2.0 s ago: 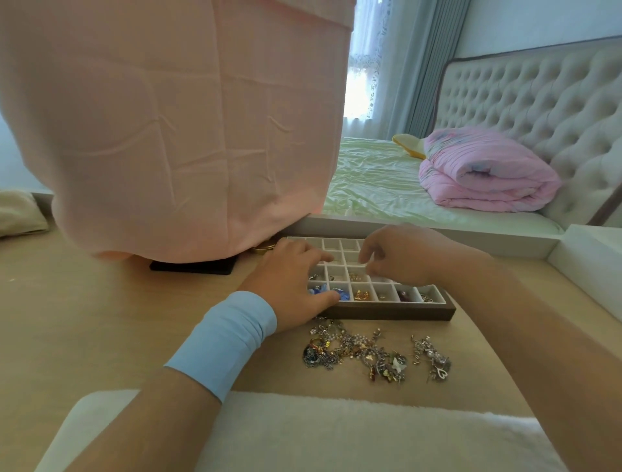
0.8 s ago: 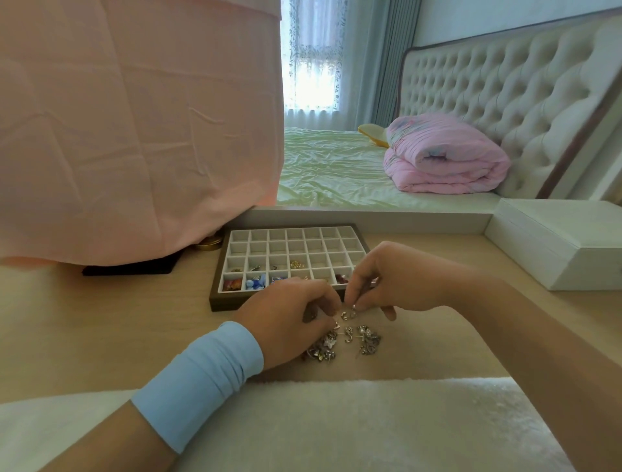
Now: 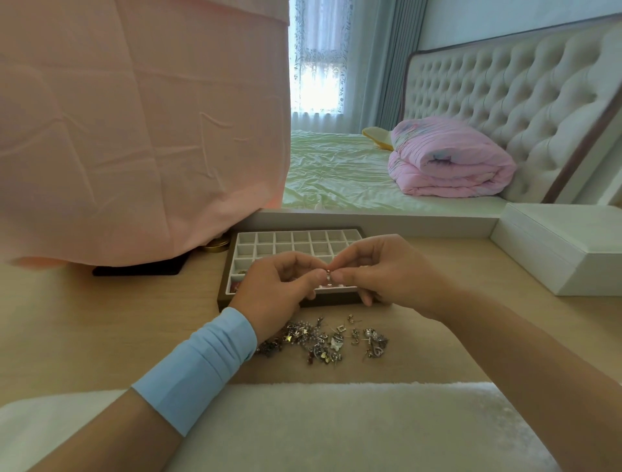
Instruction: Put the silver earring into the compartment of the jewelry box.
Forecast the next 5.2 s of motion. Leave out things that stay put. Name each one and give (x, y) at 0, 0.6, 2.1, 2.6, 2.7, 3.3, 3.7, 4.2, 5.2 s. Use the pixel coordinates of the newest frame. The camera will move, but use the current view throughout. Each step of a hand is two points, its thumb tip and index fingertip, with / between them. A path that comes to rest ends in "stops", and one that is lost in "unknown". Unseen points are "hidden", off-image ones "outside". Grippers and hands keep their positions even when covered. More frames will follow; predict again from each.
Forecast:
small silver earring: (328, 276) (315, 260) hidden (323, 266) (323, 266) (323, 266) (323, 266) (323, 266) hidden
silver stud earring: hidden hidden hidden hidden hidden hidden (362, 331) (362, 323) (321, 270)
left hand: (324, 274)/(328, 271) (309, 253)/(312, 253) (327, 292)/(330, 274) (369, 346)/(380, 327) (365, 342)/(373, 325) (360, 334)/(357, 326) (361, 334)/(361, 323) (349, 329)/(351, 328) (322, 271)/(322, 264)
right hand: (332, 279)/(331, 274) (315, 258)/(314, 261) (339, 279)/(338, 279) (372, 321)/(364, 316) (374, 320)/(366, 316) (372, 324)/(366, 323) (361, 324)/(354, 323) (355, 318)/(356, 318) (327, 270)/(324, 269)

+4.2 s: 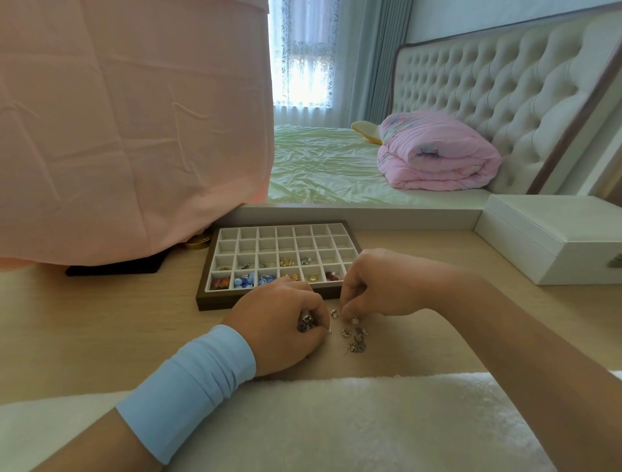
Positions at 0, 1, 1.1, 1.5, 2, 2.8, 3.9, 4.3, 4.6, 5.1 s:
silver stud earring: (345, 317) (302, 264) (301, 259) (310, 245) hidden hidden hidden hidden hidden hidden
silver heart earring: (358, 346) (358, 346) (358, 346) (358, 346) (358, 346) (358, 346) (348, 350) (327, 301) (313, 267) (274, 227)
left hand: (331, 323)/(333, 322) (303, 266)/(303, 259) (302, 261)/(301, 255) (282, 262)/(284, 244) (289, 280)/(286, 253) (309, 283)/(312, 257) (348, 343)/(350, 333) (328, 307)/(330, 301) (308, 271)/(311, 271) (269, 219)/(274, 227)
right hand: (338, 313)/(338, 312) (308, 265)/(305, 263) (306, 263)/(304, 261) (311, 240)/(310, 243) (309, 255)/(308, 260) (330, 267)/(326, 271) (345, 356)/(344, 347) (326, 303)/(332, 300) (316, 267)/(314, 270) (279, 224)/(273, 224)

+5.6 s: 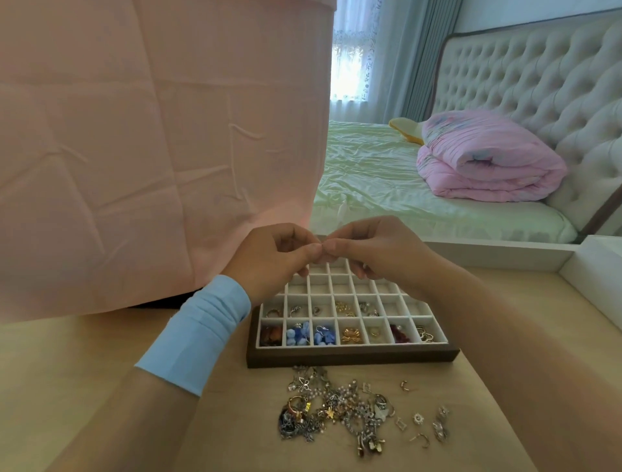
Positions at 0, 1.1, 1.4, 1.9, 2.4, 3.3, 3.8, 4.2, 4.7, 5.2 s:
shiny silver charm earring: (380, 412) (380, 412) (380, 412) (369, 409) (373, 362) (319, 282) (295, 297) hidden hidden hidden
left hand: (320, 247)/(321, 249) (335, 300)/(341, 299) (362, 374)/(365, 375) (374, 400)/(372, 391) (369, 373)/(377, 352) (322, 284)/(322, 284) (283, 300)/(293, 294) (281, 300)/(292, 293) (289, 307)/(298, 299) (343, 330)/(346, 328)
right hand: (326, 243)/(324, 250) (343, 324)/(340, 327) (382, 397)/(367, 388) (373, 413)/(365, 410) (378, 360)/(377, 377) (319, 292)/(319, 286) (293, 298)/(295, 302) (286, 300)/(299, 301) (311, 301)/(292, 313) (375, 354)/(360, 357)

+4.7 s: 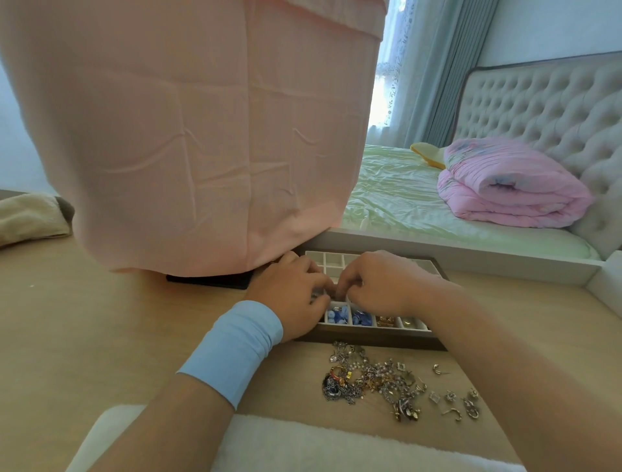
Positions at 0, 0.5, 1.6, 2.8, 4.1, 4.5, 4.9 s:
small square silver earring: (450, 397) (450, 397) (463, 380) (418, 290) hidden hidden hidden
tiny silver earring: hidden hidden hidden hidden (438, 395) (424, 381) (442, 327)
left hand: (330, 291)/(337, 286) (384, 308)/(386, 307) (453, 385)/(454, 370) (388, 322)/(369, 275) (439, 395)/(440, 388) (428, 384)/(429, 376) (441, 328)/(441, 323)
right hand: (350, 286)/(331, 298) (412, 332)/(398, 334) (465, 381)/(450, 370) (419, 281)/(418, 285) (445, 406)/(437, 397) (437, 407)/(432, 396) (439, 332)/(447, 331)

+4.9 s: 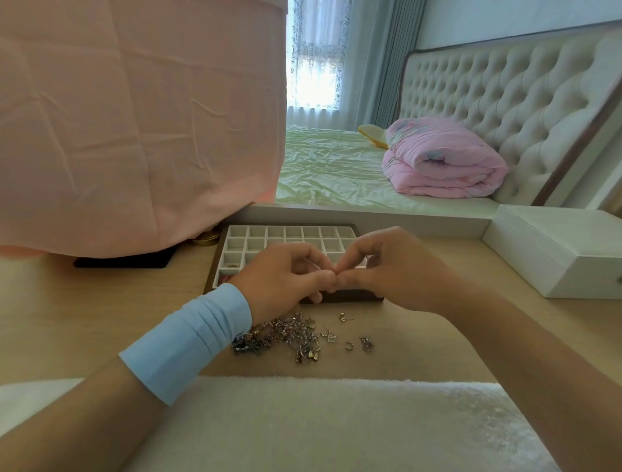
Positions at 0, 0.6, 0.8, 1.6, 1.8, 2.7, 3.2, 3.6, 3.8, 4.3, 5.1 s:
tiny silver earring: (335, 275) (326, 266) (323, 262) (334, 259) (335, 260) hidden hidden hidden hidden hidden hidden
curved silver stud earring: (343, 317) (343, 317) (343, 317) (343, 317) (343, 317) (343, 317) (335, 306) (330, 253) (337, 235) (350, 255) hidden
left hand: (335, 276)/(336, 272) (324, 264)/(325, 260) (321, 262)/(325, 258) (308, 278)/(303, 245) (309, 278)/(304, 246) (318, 294)/(326, 294) (328, 293)/(336, 289) (333, 260)/(331, 252) (343, 238)/(338, 236) (347, 264)/(339, 241) (305, 284)/(310, 284)
right hand: (333, 280)/(338, 277) (322, 270)/(328, 269) (320, 265)/(322, 268) (331, 253)/(332, 257) (331, 253)/(332, 258) (346, 304)/(337, 300) (336, 309)/(337, 305) (332, 249)/(333, 250) (341, 232)/(338, 232) (352, 250)/(353, 254) (316, 308)/(313, 306)

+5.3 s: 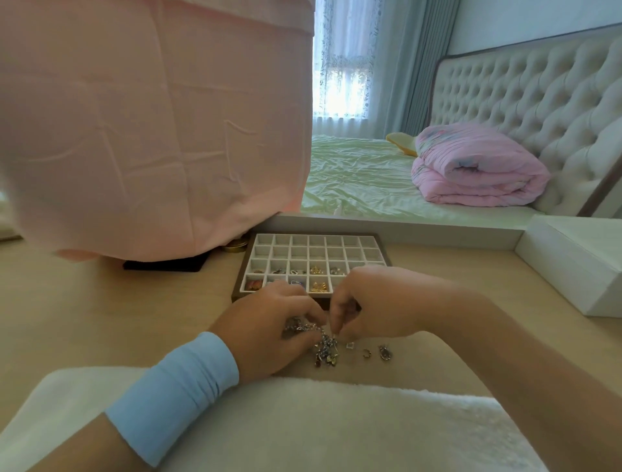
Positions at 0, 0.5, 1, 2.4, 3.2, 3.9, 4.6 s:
square outline silver earring: (350, 345) (351, 330) (347, 328) (376, 242) (374, 266) hidden hidden
silver half-hoop earring: (366, 353) (366, 353) (366, 353) (366, 353) (366, 353) (363, 359) (335, 273)
left hand: (324, 333)/(329, 322) (327, 341)/(336, 325) (324, 341)/(328, 317) (350, 246)/(352, 243) (358, 263)/(359, 257) (341, 324)/(349, 319) (333, 272)/(334, 276)
right hand: (334, 337)/(331, 332) (356, 321)/(356, 320) (342, 335)/(345, 325) (375, 240)/(373, 244) (374, 256)/(372, 261) (361, 364)/(359, 354) (333, 286)/(337, 272)

